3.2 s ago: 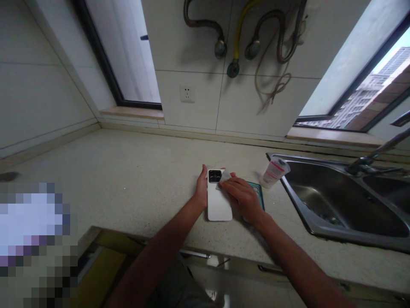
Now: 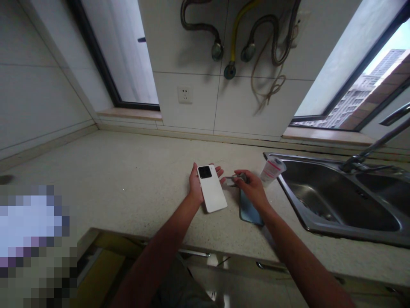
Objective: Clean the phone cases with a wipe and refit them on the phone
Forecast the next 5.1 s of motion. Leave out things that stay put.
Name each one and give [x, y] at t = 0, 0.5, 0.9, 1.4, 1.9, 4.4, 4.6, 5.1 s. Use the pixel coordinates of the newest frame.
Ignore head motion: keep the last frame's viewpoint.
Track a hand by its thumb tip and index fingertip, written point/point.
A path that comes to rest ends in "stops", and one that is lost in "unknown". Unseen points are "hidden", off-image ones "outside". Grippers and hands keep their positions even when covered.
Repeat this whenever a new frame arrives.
teal phone case: [250, 205] [250, 205] [250, 205] [250, 205] [250, 205] [217, 190] stops
white wipe: [233, 181] [231, 186] [228, 190] stops
right hand: [235, 178]/[234, 173] [231, 179]/[229, 174] [237, 176]/[234, 174] [246, 177]/[245, 178] [254, 192]/[258, 197] [220, 188]/[218, 182] stops

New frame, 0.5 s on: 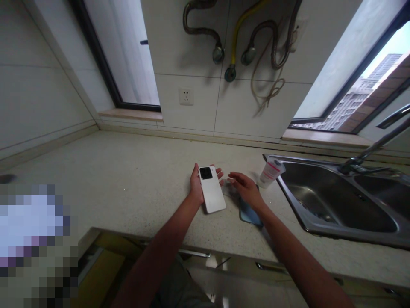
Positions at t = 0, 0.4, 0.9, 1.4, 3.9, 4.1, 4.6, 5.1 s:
teal phone case: [250, 205] [250, 205] [250, 205] [250, 205] [217, 190] stops
right hand: [231, 180]/[229, 175] [237, 177]/[233, 175] [246, 178]/[245, 179] [254, 193]/[258, 198] [220, 188]/[218, 182] [218, 192]/[217, 182] [219, 190]/[217, 183] [217, 193]/[215, 184]

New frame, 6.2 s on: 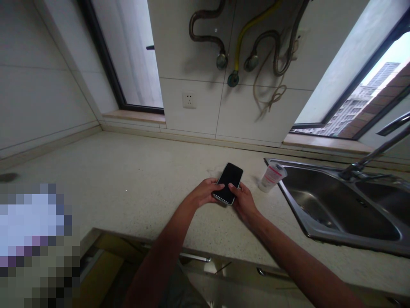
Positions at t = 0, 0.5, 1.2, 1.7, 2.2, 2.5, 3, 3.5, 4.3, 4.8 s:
white smartphone: [227, 184] [228, 183] [204, 189] [205, 191] [204, 196] [201, 196] [201, 196] [201, 196] [203, 196] [209, 188]
teal phone case: [227, 185] [228, 184] [204, 189] [205, 192] [204, 197] [201, 197] [201, 197] [201, 197] [204, 196] [209, 189]
left hand: [227, 187]/[225, 185] [227, 189]/[220, 185] [200, 170]/[201, 175] [216, 185]/[199, 170] [213, 188]/[203, 179] [199, 177]/[195, 180] [191, 191]/[185, 198] [191, 190]/[181, 196] [212, 202]/[196, 185] [219, 193]/[203, 180]
right hand: [229, 184]/[228, 181] [228, 185]/[229, 180] [231, 184]/[230, 183] [227, 192]/[226, 193] [227, 192]/[225, 193] [239, 179]/[241, 187] [219, 215]/[235, 217] [216, 213]/[230, 220] [217, 203]/[214, 199] [217, 202]/[211, 202]

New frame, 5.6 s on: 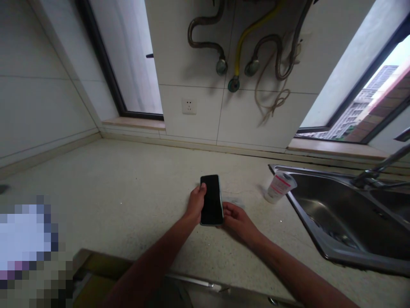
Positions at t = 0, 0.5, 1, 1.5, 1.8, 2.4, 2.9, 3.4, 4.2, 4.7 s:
white smartphone: [211, 199] [211, 196] [203, 200] [200, 202] [200, 202] [208, 199] [208, 201] [212, 204] [212, 203] [213, 195]
teal phone case: [212, 200] [212, 197] [203, 201] [200, 203] [201, 203] [209, 200] [209, 202] [212, 205] [212, 203] [216, 194]
right hand: [218, 219]/[214, 209] [219, 217]/[216, 210] [219, 213]/[214, 214] [217, 216]/[213, 219] [217, 219]/[213, 219] [217, 221]/[212, 222] [218, 220]/[216, 221] [219, 223]/[216, 218] [221, 221]/[216, 216] [225, 220]/[217, 213]

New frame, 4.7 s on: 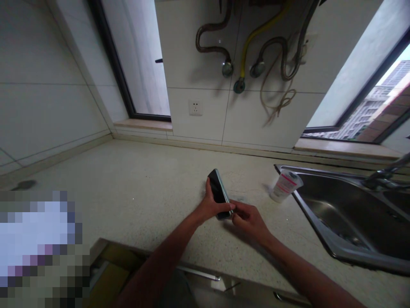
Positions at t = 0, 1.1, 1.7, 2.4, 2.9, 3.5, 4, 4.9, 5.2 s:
white smartphone: [219, 192] [218, 198] [216, 200] [204, 190] [196, 189] [196, 194] [197, 197] stops
teal phone case: [222, 192] [219, 195] [218, 197] [241, 183] [234, 192] [223, 203] stops
white wipe: [240, 199] [240, 199] [240, 199] [240, 199] hidden hidden [242, 206] [252, 196] [249, 198]
left hand: [233, 205]/[208, 179] [221, 211]/[222, 194] [219, 211]/[221, 197] [207, 182]/[214, 185] [207, 191]/[199, 177] [208, 194]/[197, 184] [208, 191]/[197, 182] [228, 205]/[229, 204] [243, 194]/[242, 190]
right hand: [231, 216]/[223, 209] [227, 221]/[223, 196] [226, 220]/[217, 205] [258, 187]/[259, 190] [243, 197]/[246, 191] [232, 211]/[229, 207] [243, 206]/[244, 204] [254, 189]/[255, 191] [250, 194]/[250, 191]

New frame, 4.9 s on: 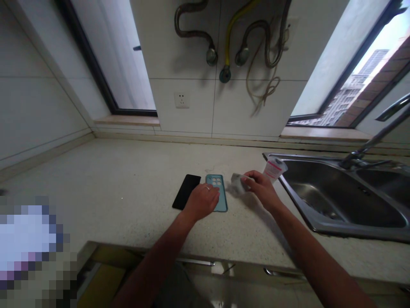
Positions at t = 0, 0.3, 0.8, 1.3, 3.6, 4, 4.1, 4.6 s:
white wipe: [238, 183] [233, 185] [231, 176] [227, 183] [224, 177] [230, 178] [230, 177] [226, 189]
clear bottle with pink label: [274, 169] [274, 169] [274, 169] [272, 172] [247, 180] [252, 176] [253, 175] [269, 171]
left hand: [219, 195]/[220, 194] [232, 183]/[232, 180] [231, 173]/[228, 173] [223, 183]/[226, 174] [226, 174]/[230, 178] [227, 174]/[233, 183] [224, 171]/[232, 181] [226, 188]/[224, 178]
right hand: [243, 178]/[244, 179] [239, 183]/[239, 179] [277, 169]/[279, 167] [263, 170]/[269, 167] [251, 176]/[250, 176] [266, 169]/[261, 171] [268, 169]/[263, 170] [282, 165]/[276, 165]

